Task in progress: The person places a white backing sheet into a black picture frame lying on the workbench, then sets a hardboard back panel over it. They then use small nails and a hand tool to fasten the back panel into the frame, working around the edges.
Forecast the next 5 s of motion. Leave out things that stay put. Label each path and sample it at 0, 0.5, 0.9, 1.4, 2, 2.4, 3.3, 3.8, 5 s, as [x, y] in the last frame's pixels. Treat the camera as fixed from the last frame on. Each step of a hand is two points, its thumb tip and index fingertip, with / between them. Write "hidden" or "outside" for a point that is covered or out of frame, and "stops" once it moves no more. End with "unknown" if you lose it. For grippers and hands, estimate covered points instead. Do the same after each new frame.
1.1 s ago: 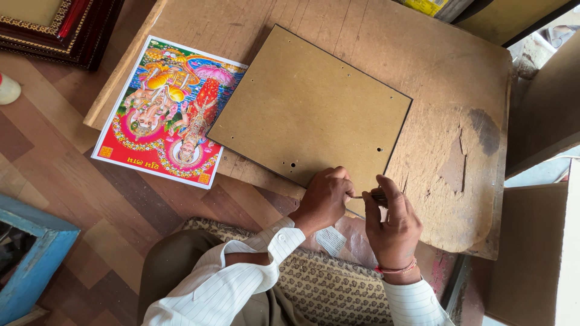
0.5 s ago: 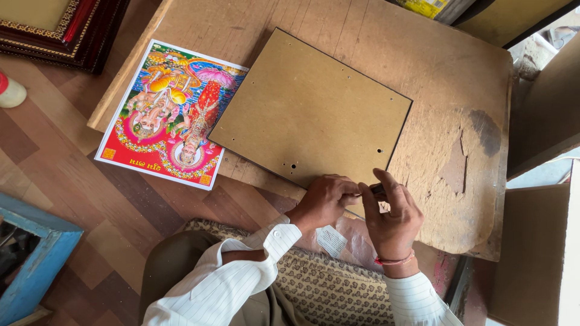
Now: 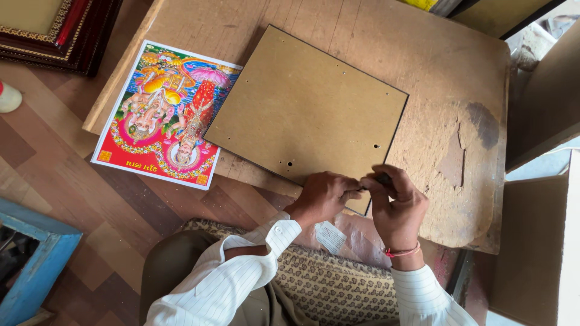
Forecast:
black-handled screwdriver: [377, 183] [373, 183] [376, 190] [372, 185] [370, 183] [369, 186] [368, 185] stops
right hand: [370, 178]/[377, 168] [370, 180]/[375, 161] [363, 181]/[377, 174] [361, 181]/[378, 180] [363, 186]/[371, 175] [359, 182]/[373, 182] [368, 186]/[368, 177] [369, 183]/[374, 167] [366, 184]/[370, 168]

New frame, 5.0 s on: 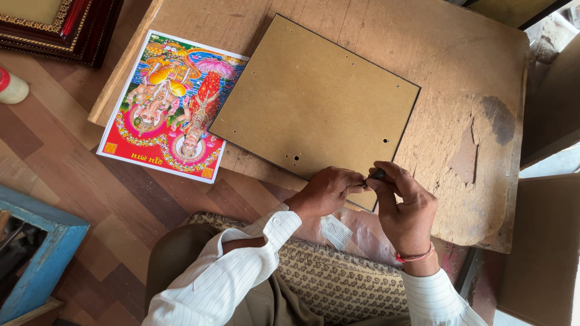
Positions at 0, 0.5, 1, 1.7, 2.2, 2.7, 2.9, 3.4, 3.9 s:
black picture frame with hardboard back: [316, 110] [316, 110] [316, 110] [316, 110] [316, 110] [326, 113] [339, 116] stops
black-handled screwdriver: [373, 177] [373, 179] [373, 179] [381, 180] [384, 177] [481, 196] [487, 211] [419, 224] [414, 216]
left hand: [365, 188]/[362, 188] [365, 189]/[362, 188] [363, 188]/[365, 187] [369, 191]/[365, 187] [366, 192]/[365, 183] [361, 196]/[369, 186] [377, 189]/[386, 180] [298, 202]/[300, 203] [307, 205]/[307, 205]
right hand: [375, 180]/[379, 163] [376, 181]/[379, 165] [374, 180]/[376, 159] [380, 177]/[388, 172] [382, 176]/[394, 173] [524, 177]/[518, 176] [535, 192]/[524, 182] [432, 192]/[426, 191] [421, 186]/[416, 184]

